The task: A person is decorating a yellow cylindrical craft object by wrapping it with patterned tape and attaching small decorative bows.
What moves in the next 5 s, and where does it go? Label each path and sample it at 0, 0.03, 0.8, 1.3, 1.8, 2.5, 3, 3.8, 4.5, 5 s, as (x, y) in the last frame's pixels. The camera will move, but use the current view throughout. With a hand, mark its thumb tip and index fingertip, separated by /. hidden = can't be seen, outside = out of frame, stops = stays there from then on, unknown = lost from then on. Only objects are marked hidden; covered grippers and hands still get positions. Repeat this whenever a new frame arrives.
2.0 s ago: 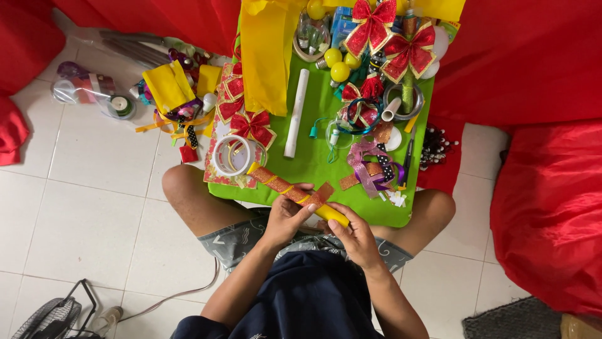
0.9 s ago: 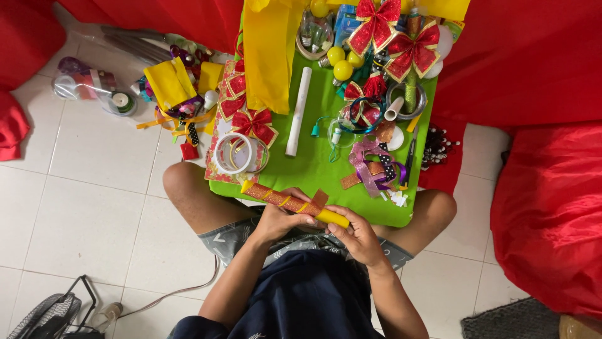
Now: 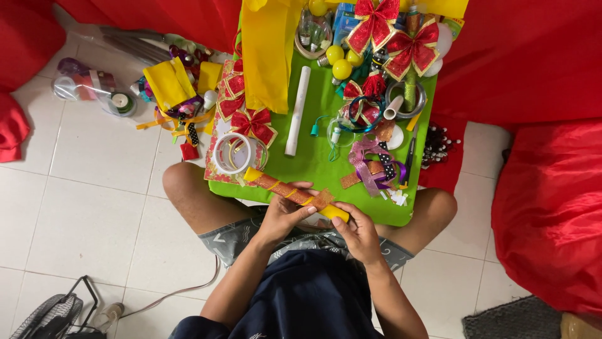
left hand: (318, 211)/(312, 183) (318, 211)/(312, 183) (320, 206)/(310, 182) (324, 213)/(316, 191) (324, 215)/(316, 192) (323, 212)/(313, 189) (323, 204)/(305, 177) stops
right hand: (336, 221)/(334, 206) (334, 221)/(333, 206) (329, 218)/(327, 207) (327, 220)/(338, 198) (333, 221)/(336, 202) (328, 219)/(331, 200) (326, 215)/(330, 197) stops

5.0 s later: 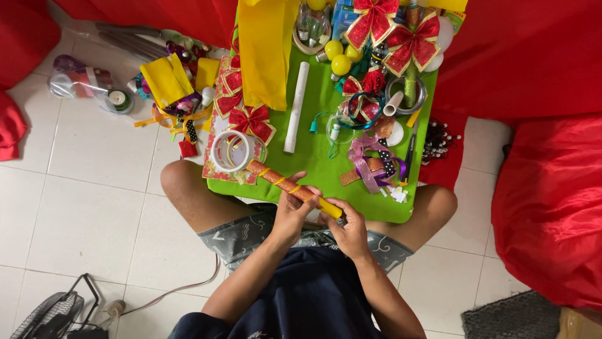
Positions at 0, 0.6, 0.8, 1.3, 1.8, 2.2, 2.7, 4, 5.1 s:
yellow tube wrapped in copper glitter ribbon: (295, 190) (309, 168) (307, 165) (305, 165) (301, 163) (302, 163) (303, 163) (300, 163) (326, 164)
black polka dot ribbon: (388, 163) (388, 163) (388, 163) (388, 163) (388, 163) (388, 163) (388, 163) (390, 154) (354, 163)
bunch of pink and purple ribbons: (373, 163) (373, 163) (373, 163) (373, 163) (373, 163) (373, 163) (373, 163) (369, 165) (359, 152)
left hand: (320, 199)/(304, 173) (310, 175)/(320, 161) (309, 174)/(318, 159) (307, 172)/(317, 160) (299, 164)/(310, 156) (303, 166)/(313, 156) (304, 168)/(313, 157) (301, 167)/(310, 156) (352, 175)/(338, 173)
right hand: (320, 215)/(325, 198) (325, 204)/(335, 184) (326, 198)/(335, 175) (321, 197)/(321, 179) (317, 201)/(326, 180) (320, 199)/(326, 180) (320, 198)/(324, 179) (399, 168)/(399, 164) (358, 181)/(367, 173)

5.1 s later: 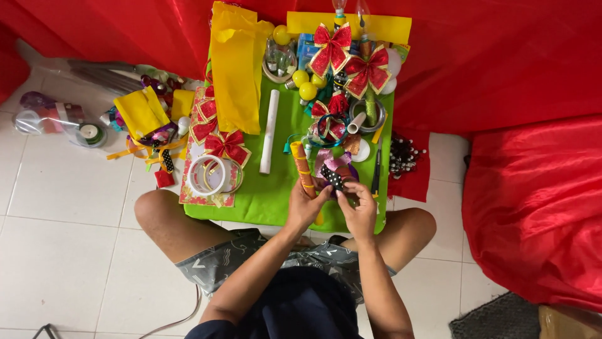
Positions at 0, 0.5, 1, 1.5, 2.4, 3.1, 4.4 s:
yellow tube wrapped in copper glitter ribbon: (307, 181) (310, 181) (306, 192) (302, 206) (281, 212) (267, 202) (284, 216)
black polka dot ribbon: (332, 177) (344, 178) (346, 201) (343, 218) (303, 217) (311, 209) (320, 224)
left hand: (331, 189)/(319, 188) (332, 189)/(321, 188) (326, 202)/(318, 197) (328, 217)/(312, 215) (306, 221)/(293, 223) (276, 207)/(275, 195) (288, 220)/(289, 198)
right hand: (337, 194)/(345, 186) (353, 186)/(360, 180) (357, 199)/(359, 193) (349, 210)/(348, 206) (308, 224)/(308, 217) (314, 207)/(314, 204) (319, 222)/(320, 218)

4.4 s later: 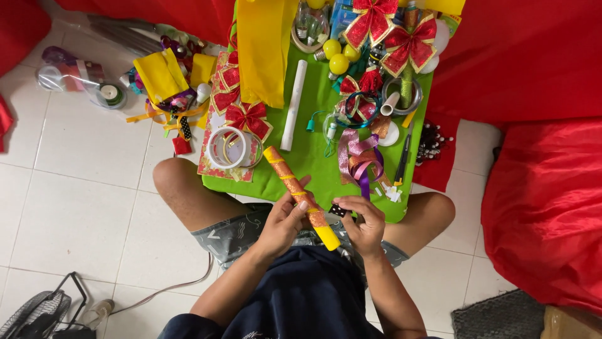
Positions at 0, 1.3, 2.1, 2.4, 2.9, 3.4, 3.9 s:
black polka dot ribbon: (339, 210) (343, 199) (330, 193) stops
right hand: (338, 209)/(339, 204) (364, 209)/(348, 200) (331, 199)/(335, 181) (330, 200)/(336, 180) (326, 203)/(333, 183) stops

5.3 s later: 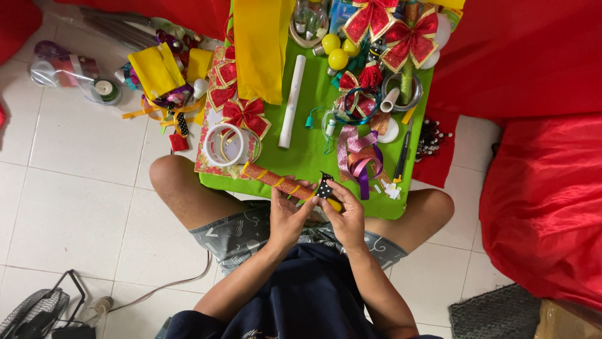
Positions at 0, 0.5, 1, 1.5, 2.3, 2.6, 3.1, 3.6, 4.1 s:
yellow tube wrapped in copper glitter ribbon: (292, 187) (292, 187) (292, 188) (291, 190) (293, 192) (300, 197) (296, 196) (288, 185) (290, 186)
black polka dot ribbon: (324, 188) (325, 192) (325, 189) (324, 189) (328, 194) (331, 197) (326, 208) (316, 195) (319, 195)
left hand: (317, 199)/(294, 177) (316, 201)/(293, 175) (314, 201)/(291, 176) (314, 201)/(288, 175) (301, 195)/(295, 172) (304, 199)/(302, 181) (307, 203)/(298, 189) (296, 189)/(289, 177) (301, 190)/(293, 177)
right hand: (319, 203)/(327, 180) (331, 199)/(331, 180) (320, 204)/(330, 179) (319, 205)/(328, 181) (334, 197)/(330, 186) (333, 197)/(331, 189) (323, 203)/(321, 195) (315, 212)/(314, 217) (321, 208)/(320, 214)

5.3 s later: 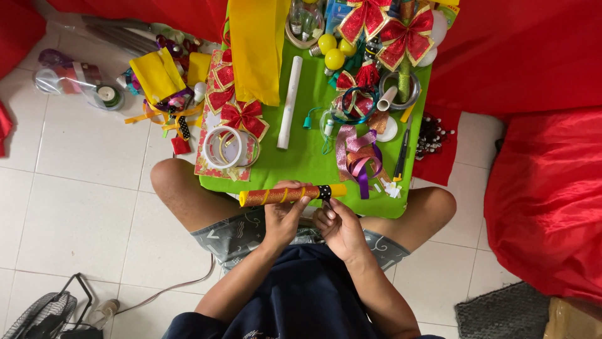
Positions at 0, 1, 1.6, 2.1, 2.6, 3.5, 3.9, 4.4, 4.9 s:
yellow tube wrapped in copper glitter ribbon: (293, 194) (296, 201) (297, 205) (296, 204) (296, 202) (299, 209) (304, 217) (310, 224) (312, 222)
black polka dot ribbon: (325, 193) (329, 194) (331, 194) (330, 196) (330, 196) (333, 196) (334, 196) (335, 198) (338, 200)
left hand: (310, 198)/(300, 188) (317, 204)/(306, 196) (317, 207)/(307, 200) (315, 207)/(304, 199) (314, 205)/(303, 196) (320, 212)/(309, 205) (327, 216)/(317, 211) (331, 220)/(326, 216) (333, 221)/(326, 216)
right hand: (333, 198)/(336, 209) (333, 202)/(330, 208) (331, 199)/(330, 211) (330, 198)/(331, 204) (331, 201)/(329, 203) (336, 201)/(328, 194) (340, 199)/(331, 188) (340, 196)/(331, 191) (346, 194)/(336, 190)

